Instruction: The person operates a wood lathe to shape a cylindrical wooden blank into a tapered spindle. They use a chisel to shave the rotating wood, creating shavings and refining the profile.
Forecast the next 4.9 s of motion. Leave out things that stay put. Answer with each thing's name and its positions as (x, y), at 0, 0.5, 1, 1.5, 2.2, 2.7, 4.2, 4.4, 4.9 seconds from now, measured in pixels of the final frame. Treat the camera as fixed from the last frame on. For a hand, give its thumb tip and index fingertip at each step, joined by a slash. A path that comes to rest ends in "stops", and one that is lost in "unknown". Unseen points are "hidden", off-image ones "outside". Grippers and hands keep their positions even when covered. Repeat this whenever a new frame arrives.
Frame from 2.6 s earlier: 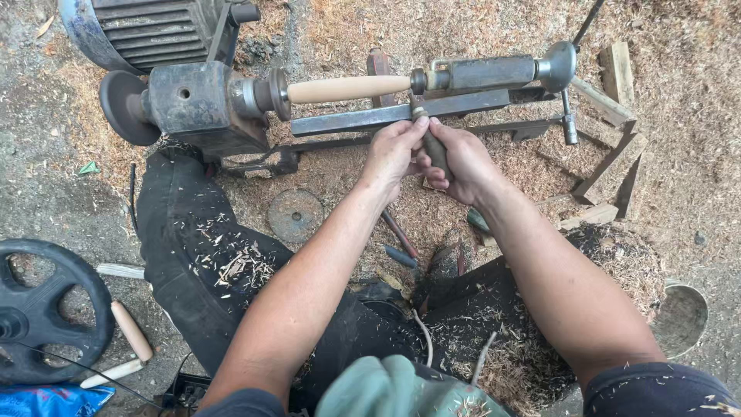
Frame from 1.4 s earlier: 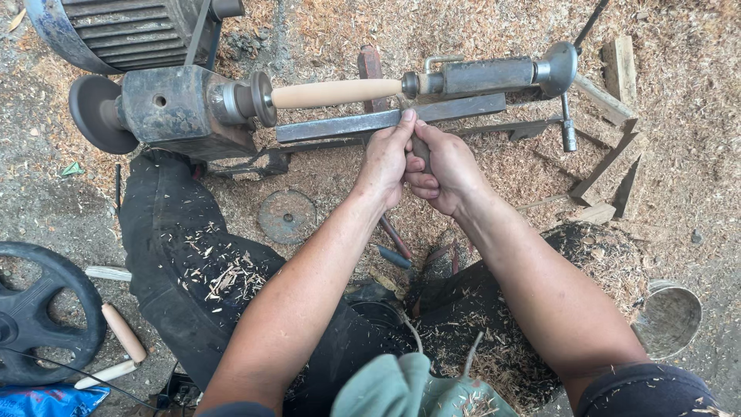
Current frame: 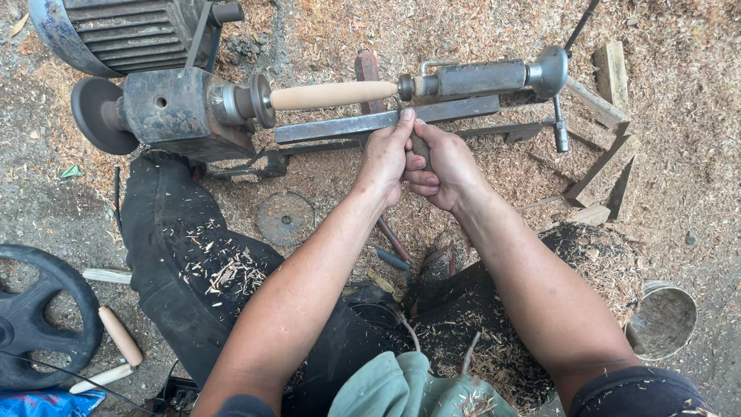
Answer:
short chisel with brown handle: (418, 141) (418, 141) (411, 144) (408, 139) (413, 138) (400, 182) (338, 243) stops
long flat chisel with reddish handle: (388, 234) (388, 234) (388, 234) (388, 234) (388, 234) (388, 234) (321, 188) (317, 182) (299, 180)
left hand: (403, 110)/(408, 140) (405, 110)/(410, 140) (401, 109)/(403, 140) (399, 105)/(401, 136) (407, 102)/(407, 133) (391, 144)/(373, 183) (296, 131)/(321, 147) (292, 122)/(319, 140) (284, 111)/(306, 140)
right hand: (419, 120)/(410, 144) (419, 120)/(410, 144) (416, 119)/(408, 144) (413, 118)/(402, 141) (417, 114)/(407, 138) (401, 184)/(406, 200) (316, 142)/(305, 165) (314, 134)/(307, 156) (302, 128)/(287, 151)

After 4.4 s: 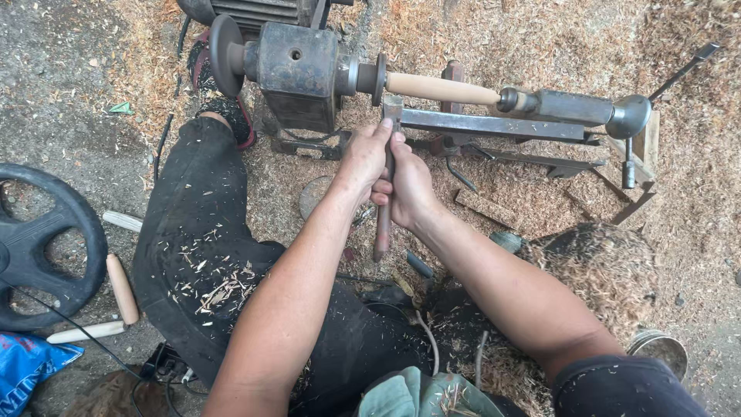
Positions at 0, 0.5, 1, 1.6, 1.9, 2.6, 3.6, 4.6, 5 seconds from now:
long flat chisel with reddish handle: (387, 180) (372, 173) (380, 177) (402, 174) (418, 176) (477, 182) (478, 182) (431, 180) (401, 178)
left hand: (382, 119)/(399, 142) (381, 108)/(389, 139) (384, 113)/(397, 123) (394, 121)/(405, 143) (409, 121)/(421, 145) (451, 124)/(455, 151) (450, 127)/(455, 153) (422, 116)/(429, 140) (398, 111)/(406, 139)
right hand: (399, 135)/(386, 154) (389, 128)/(370, 145) (393, 134)/(378, 148) (410, 134)/(396, 151) (422, 138)/(409, 154) (470, 139)/(461, 165) (466, 138)/(454, 164) (431, 129)/(421, 154) (408, 125)/(396, 147)

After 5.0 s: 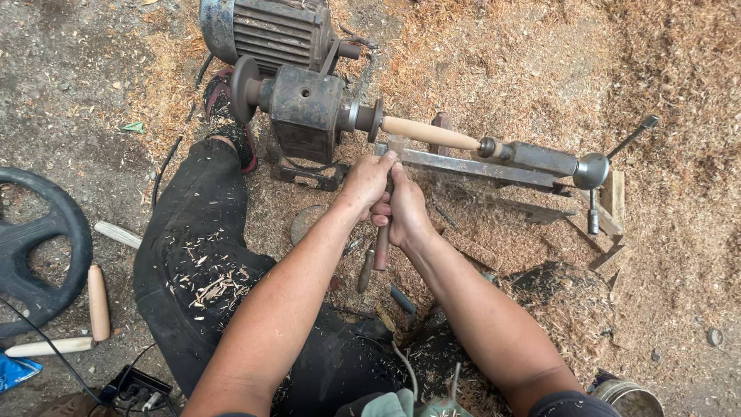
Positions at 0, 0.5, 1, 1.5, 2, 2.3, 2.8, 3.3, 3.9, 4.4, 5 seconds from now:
long flat chisel with reddish handle: (388, 205) (370, 203) (404, 217) (471, 254) (402, 286) (406, 281) stops
gray sandpaper strip: hidden hidden hidden (383, 324) (383, 324) (383, 324) (383, 324) (372, 323) (470, 218) (449, 172) (445, 158)
metal tool rest bar: (464, 166) (464, 166) (464, 166) (464, 166) (464, 166) (464, 166) (455, 226) (447, 219) (459, 215) (469, 213) (469, 213)
bent metal locking lever: (445, 217) (445, 217) (445, 217) (445, 217) (445, 217) (437, 222) (443, 257) (453, 255) stops
left hand: (391, 152)/(396, 176) (378, 149)/(385, 172) (390, 158)/(396, 180) (424, 213)/(417, 225) (421, 208)/(396, 232) (413, 207)/(394, 221) (435, 216)/(412, 226) (444, 207)/(425, 226) (449, 165)/(451, 167) (401, 143)/(409, 144) (387, 148)/(421, 139)
right hand: (398, 164)/(386, 182) (385, 161)/(369, 178) (398, 169)/(382, 185) (434, 224)/(432, 247) (401, 282)/(406, 282) (423, 216)/(434, 220) (442, 279)/(455, 268) (383, 336)/(375, 316) (470, 192)/(464, 182) (456, 183)/(450, 190) (446, 165)/(437, 172)

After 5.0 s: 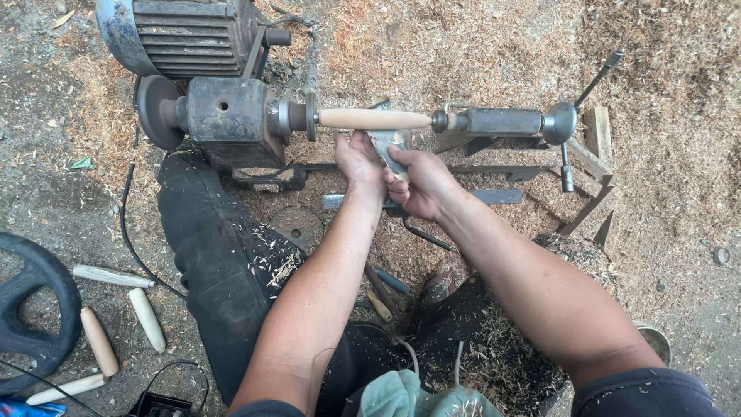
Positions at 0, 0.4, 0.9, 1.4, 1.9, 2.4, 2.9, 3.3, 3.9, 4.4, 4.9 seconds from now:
gray sandpaper strip: (389, 144) (407, 142) (350, 139) (353, 136) (403, 136) (399, 138) (365, 140) (343, 137) (384, 137) (403, 140) (361, 149)
left hand: (334, 137)/(370, 118) (354, 123)/(393, 107) (302, 148)/(341, 114) (306, 149)/(353, 114) (356, 123)/(400, 115) (352, 117)/(386, 113) (309, 146)/(349, 114) (297, 145)/(339, 115) (339, 134)/(376, 106) (355, 117)/(392, 107) (320, 130)/(354, 106)
right hand: (395, 148)/(387, 157) (410, 148)/(400, 156) (356, 140)/(352, 151) (362, 138)/(359, 149) (411, 137)/(408, 146) (405, 135)/(399, 141) (362, 143)/(360, 153) (344, 141)/(342, 149) (387, 143)/(384, 152) (401, 147)/(395, 152) (361, 148)/(355, 151)

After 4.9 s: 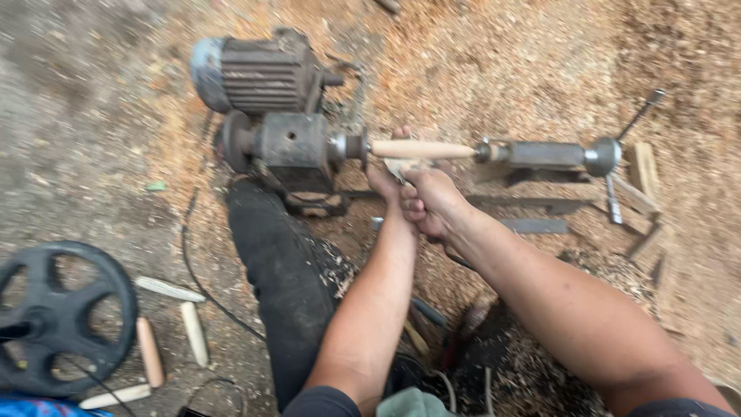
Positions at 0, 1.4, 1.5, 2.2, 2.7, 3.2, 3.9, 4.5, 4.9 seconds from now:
gray sandpaper strip: (402, 168) (428, 165) (414, 164) (446, 164) (448, 266) (477, 269) stops
tapered wooden spindle: (423, 149) (423, 149) (423, 149) (423, 149) (423, 149) (411, 139) (420, 134) (418, 134) (423, 137)
tailstock handwheel with crossbar: (603, 156) (603, 156) (603, 156) (603, 156) (603, 156) (568, 146) (565, 148) (561, 146) (573, 145)
left hand: (363, 151)/(397, 130) (384, 147)/(424, 141) (370, 156)/(411, 137) (405, 146)/(438, 145) (396, 141)/(392, 121) (379, 122)/(388, 123) stops
right hand: (404, 166)/(399, 169) (438, 167)/(434, 172) (424, 166)/(422, 173) (453, 175)/(449, 181) (478, 288)/(481, 294) (567, 180)/(576, 175) (578, 162)/(560, 159) (575, 167)/(556, 162) (605, 138)/(594, 119)

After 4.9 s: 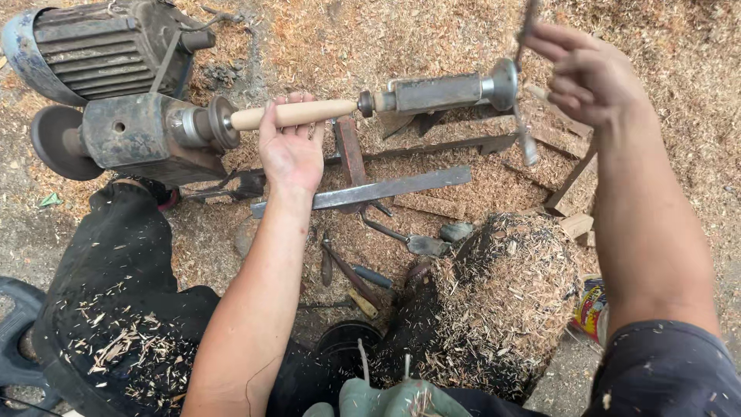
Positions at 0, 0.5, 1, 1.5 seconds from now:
tapered wooden spindle: (293, 114) (289, 112) (291, 107) (275, 101)
tailstock handwheel with crossbar: (504, 85) (492, 89) (497, 84) (487, 83)
left hand: (267, 104)/(278, 101) (270, 93)/(289, 98) (265, 94)/(278, 102) (251, 84)/(271, 100)
right hand: (546, 68)/(529, 45) (542, 138)/(553, 126) (553, 32)/(515, 65) (514, 105)/(499, 121)

